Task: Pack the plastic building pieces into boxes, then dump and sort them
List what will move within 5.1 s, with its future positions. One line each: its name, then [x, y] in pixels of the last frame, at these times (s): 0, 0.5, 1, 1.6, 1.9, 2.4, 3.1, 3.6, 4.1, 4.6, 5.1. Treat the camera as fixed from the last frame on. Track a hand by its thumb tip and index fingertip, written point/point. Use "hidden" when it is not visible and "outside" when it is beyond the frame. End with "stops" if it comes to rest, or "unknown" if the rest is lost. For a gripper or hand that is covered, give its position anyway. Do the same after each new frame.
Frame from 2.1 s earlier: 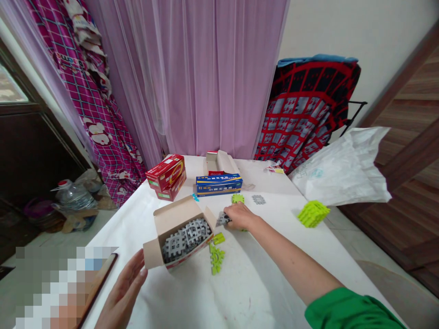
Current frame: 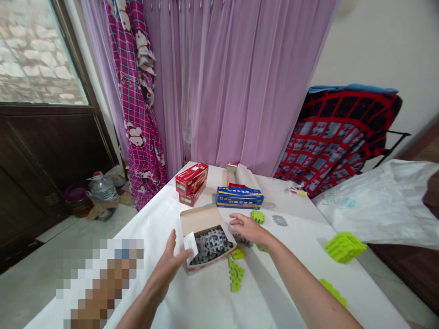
white and red cardboard box: [208, 244] [208, 241] [210, 243] [210, 243] [209, 244] [207, 244] [204, 237] [196, 212] stops
long red-edged cardboard box: [239, 176] [239, 176] [239, 176] [239, 176] [239, 176] [239, 176] [239, 176] [239, 176] [239, 176] [244, 170] [251, 159]
left hand: [187, 244]/[172, 229] [188, 207]/[186, 205] [191, 226]/[192, 222] [192, 253]/[200, 242] [191, 255]/[200, 244] [192, 262]/[201, 252] [190, 246]/[192, 219] [195, 217]/[183, 203] [231, 187]/[229, 180] unknown
right hand: [230, 229]/[227, 216] [212, 202]/[212, 207] [224, 213]/[219, 212] [229, 237]/[222, 231] [228, 242]/[223, 237] [230, 252]/[223, 245] [255, 251]/[245, 244] [269, 256]/[257, 248] [350, 238]/[340, 228] [375, 243]/[367, 235] [369, 243]/[356, 233]

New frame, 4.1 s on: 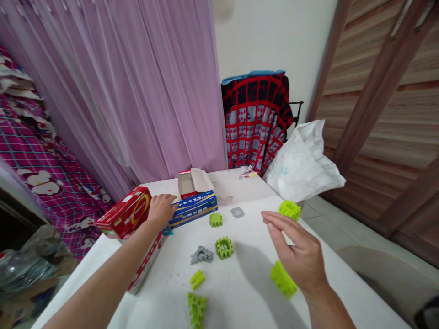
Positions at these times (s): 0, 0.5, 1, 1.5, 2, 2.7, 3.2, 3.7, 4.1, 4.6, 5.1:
long red-edged cardboard box: [192, 183] [187, 178] [179, 171] outside outside outside outside outside outside [170, 324] outside
bunch of green triangular pieces: [197, 304] [197, 304] [197, 304] [197, 304] [197, 304] [197, 304] [197, 304] [207, 300] [239, 305] [239, 296] [239, 296]
right hand: [271, 226]/[261, 219] [292, 218]/[285, 213] [282, 227]/[272, 220] [284, 266]/[270, 253] [277, 291]/[262, 272] outside/[234, 318] [212, 295]/[204, 290] [209, 306]/[201, 300] [229, 304]/[223, 291] [288, 270]/[285, 248] [234, 259]/[219, 235]

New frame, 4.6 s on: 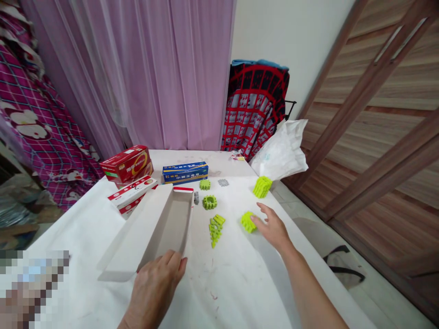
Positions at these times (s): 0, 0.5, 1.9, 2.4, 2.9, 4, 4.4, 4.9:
long red-edged cardboard box: [167, 230] [170, 232] [172, 230] [176, 228] [179, 226] stops
hollow green plastic block: [210, 202] [209, 202] [183, 203] stops
small stack of green plastic pieces: [204, 185] [204, 185] [204, 185] [204, 184] [210, 186] [180, 215] stops
left hand: [180, 258]/[175, 272] [150, 261]/[153, 245] [176, 267]/[176, 262] unknown
right hand: [253, 215]/[254, 203] [215, 209]/[206, 193] [194, 188]/[190, 179] [207, 190]/[201, 181] [210, 192]/[208, 182] [220, 205]/[211, 204] [253, 208]/[248, 199] [245, 230]/[240, 211]

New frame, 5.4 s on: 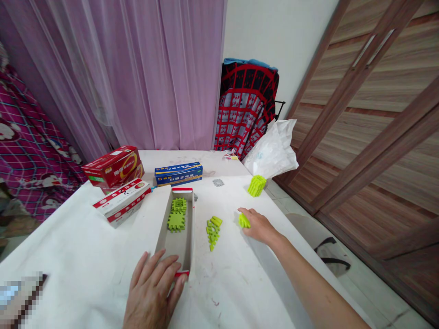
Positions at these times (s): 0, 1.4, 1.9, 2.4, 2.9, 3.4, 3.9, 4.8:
stack of green plastic squares: [244, 220] [174, 240] [174, 240] [174, 240] [174, 240] hidden hidden hidden
stack of green lattice pieces: [258, 183] [258, 183] [257, 180] [259, 179] [201, 215] [172, 244] [172, 251] [173, 256]
left hand: [179, 274]/[181, 267] [162, 275]/[163, 253] unknown
right hand: [247, 229]/[238, 211] [210, 207]/[201, 203] [255, 184]/[263, 171] [256, 181]/[260, 172] [199, 227]/[189, 203] [170, 263]/[157, 233] [186, 236]/[179, 240] [175, 248]/[178, 251]

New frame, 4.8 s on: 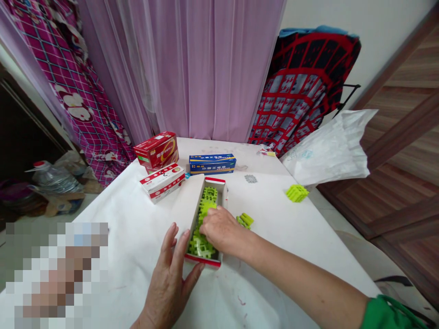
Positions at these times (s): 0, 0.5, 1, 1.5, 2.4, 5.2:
left hand: [194, 258]/[188, 233] [193, 258]/[188, 232] [193, 258]/[188, 232] [193, 259]/[189, 233] [191, 259]/[187, 233] [197, 252]/[195, 225]
right hand: [205, 234]/[207, 238] [209, 235]/[209, 238] [217, 210]/[216, 212] [212, 217]/[211, 217] [207, 219]/[207, 225] [292, 191]/[297, 184]

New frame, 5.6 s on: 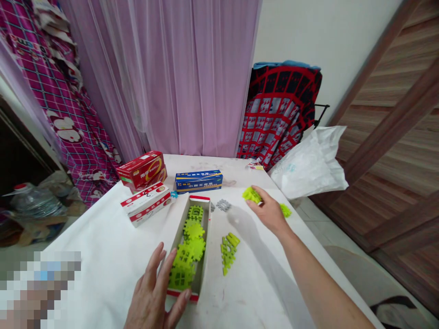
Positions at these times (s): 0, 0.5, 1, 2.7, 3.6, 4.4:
few green lattice pieces: [252, 195] [198, 203] [194, 220] [193, 226] stops
thin stack of green lattice pieces: [285, 210] [285, 210] [285, 210] [279, 208] [194, 203] [194, 213]
right hand: [248, 201]/[251, 188] [197, 211]/[196, 194] [193, 232]/[192, 207] [277, 211]/[282, 203] [195, 212]/[192, 193] [239, 238]/[228, 229]

